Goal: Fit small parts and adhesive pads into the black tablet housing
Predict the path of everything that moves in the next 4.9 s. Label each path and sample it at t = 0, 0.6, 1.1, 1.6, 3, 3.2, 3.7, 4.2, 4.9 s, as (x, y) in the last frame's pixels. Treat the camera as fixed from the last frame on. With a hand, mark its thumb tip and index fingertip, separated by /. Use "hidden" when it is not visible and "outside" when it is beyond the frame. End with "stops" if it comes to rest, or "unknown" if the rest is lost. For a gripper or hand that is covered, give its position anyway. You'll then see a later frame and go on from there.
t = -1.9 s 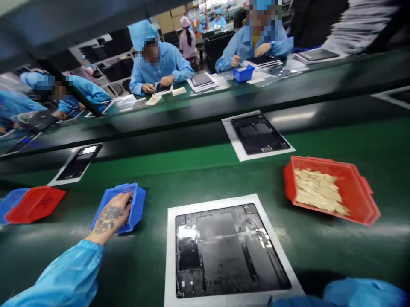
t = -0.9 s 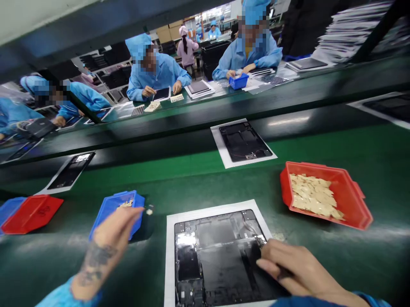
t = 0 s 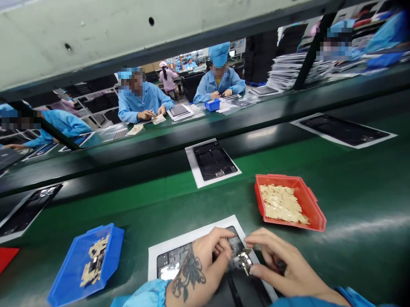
black tweezers: (280, 264) (282, 232) (286, 236) (288, 235) (353, 225) (364, 222) (309, 221) (315, 220) (300, 219)
small adhesive flex part with thin wire: (244, 258) (253, 239) (257, 232) (260, 226) (310, 195) (319, 191) (276, 212) (274, 207) (273, 210)
left hand: (230, 251)/(235, 242) (250, 236)/(240, 234) (263, 228)/(251, 228) (266, 224)/(253, 224) (250, 196)/(248, 201) (275, 201)/(289, 198) (280, 210)/(272, 215) (273, 207)/(271, 212) (273, 212)/(272, 217)
right hand: (249, 264)/(243, 247) (254, 232)/(254, 242) (260, 230)/(261, 241) (266, 228)/(264, 237) (317, 203)/(313, 205) (329, 202)/(324, 202) (287, 211)/(283, 223) (284, 211)/(279, 212) (277, 212)/(274, 220)

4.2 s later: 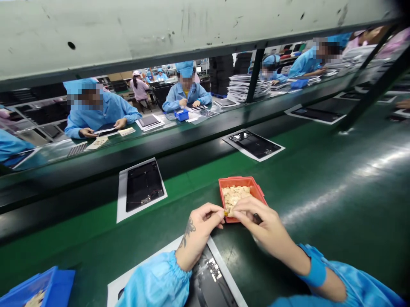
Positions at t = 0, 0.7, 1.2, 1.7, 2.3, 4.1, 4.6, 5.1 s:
black tweezers: (256, 218) (248, 219) (247, 217) (244, 219) (246, 225) hidden hidden hidden
small adhesive flex part with thin wire: (227, 212) (227, 215) (229, 214) (228, 217) (227, 225) (120, 289) (122, 291) (124, 290)
right hand: (235, 214)/(232, 216) (230, 216)/(229, 224) (232, 218)/(234, 224) (233, 221)/(233, 227) (238, 226)/(240, 235) unknown

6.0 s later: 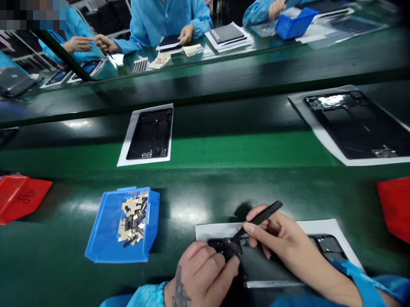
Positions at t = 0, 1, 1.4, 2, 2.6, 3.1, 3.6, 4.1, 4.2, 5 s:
black tweezers: (258, 220) (252, 223) (254, 223) (254, 225) (254, 228) (269, 243) (264, 235) (261, 228) (262, 229) (269, 228)
left hand: (231, 265)/(240, 259) (227, 271)/(234, 260) (225, 267)/(234, 256) (229, 271)/(236, 257) (226, 261)/(228, 245) (225, 263)/(225, 247) (224, 266)/(224, 247) (223, 263)/(224, 245) (223, 262)/(225, 246) (248, 279)/(240, 243)
right hand: (243, 224)/(247, 223) (240, 228)/(242, 231) (240, 227)/(242, 231) (241, 230)/(243, 231) (242, 233)/(243, 235) (252, 249)/(250, 243) (248, 240)/(250, 238) (245, 231)/(247, 232) (248, 233)/(248, 233) (255, 235)/(253, 231)

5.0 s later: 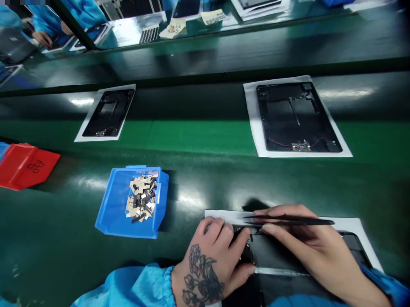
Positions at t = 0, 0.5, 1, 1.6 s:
black tweezers: (287, 220) (282, 250) (289, 230) (296, 208)
left hand: (255, 265)/(248, 231) (251, 264)/(246, 237) (251, 264)/(241, 242) (241, 252)/(245, 233)
right hand: (270, 225)/(267, 221) (263, 247)/(256, 244) unknown

